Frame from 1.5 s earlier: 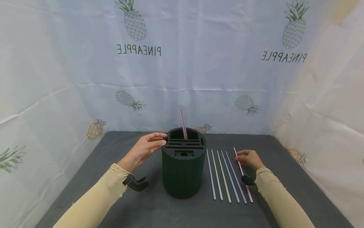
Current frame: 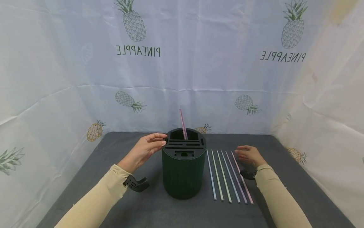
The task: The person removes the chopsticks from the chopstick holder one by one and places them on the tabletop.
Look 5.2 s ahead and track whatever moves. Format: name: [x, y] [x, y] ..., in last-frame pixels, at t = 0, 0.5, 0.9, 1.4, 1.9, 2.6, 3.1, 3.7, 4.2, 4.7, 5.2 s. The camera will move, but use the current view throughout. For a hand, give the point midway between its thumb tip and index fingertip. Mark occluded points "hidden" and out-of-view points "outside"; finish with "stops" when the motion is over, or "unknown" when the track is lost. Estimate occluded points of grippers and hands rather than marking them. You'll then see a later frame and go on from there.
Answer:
purple chopstick: [185, 130] [185, 130] [185, 130] [185, 130] [186, 127] [231, 99] [255, 145] [253, 176] [249, 179] stops
right hand: [238, 151] [223, 108] [189, 109] [181, 119] [184, 114] [245, 73] [260, 122] [249, 154] [242, 161] [241, 161] [230, 129]

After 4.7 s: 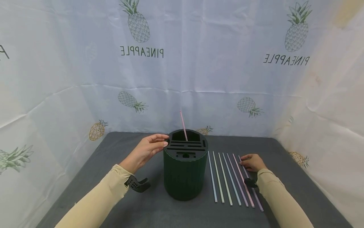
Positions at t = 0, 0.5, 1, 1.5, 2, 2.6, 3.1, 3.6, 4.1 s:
pink chopstick: [185, 132] [185, 132] [185, 132] [185, 132] [187, 128] [232, 98] [262, 130] [262, 166] [258, 177]
right hand: [243, 164] [232, 131] [192, 106] [180, 120] [186, 114] [245, 75] [272, 107] [263, 143] [255, 157]

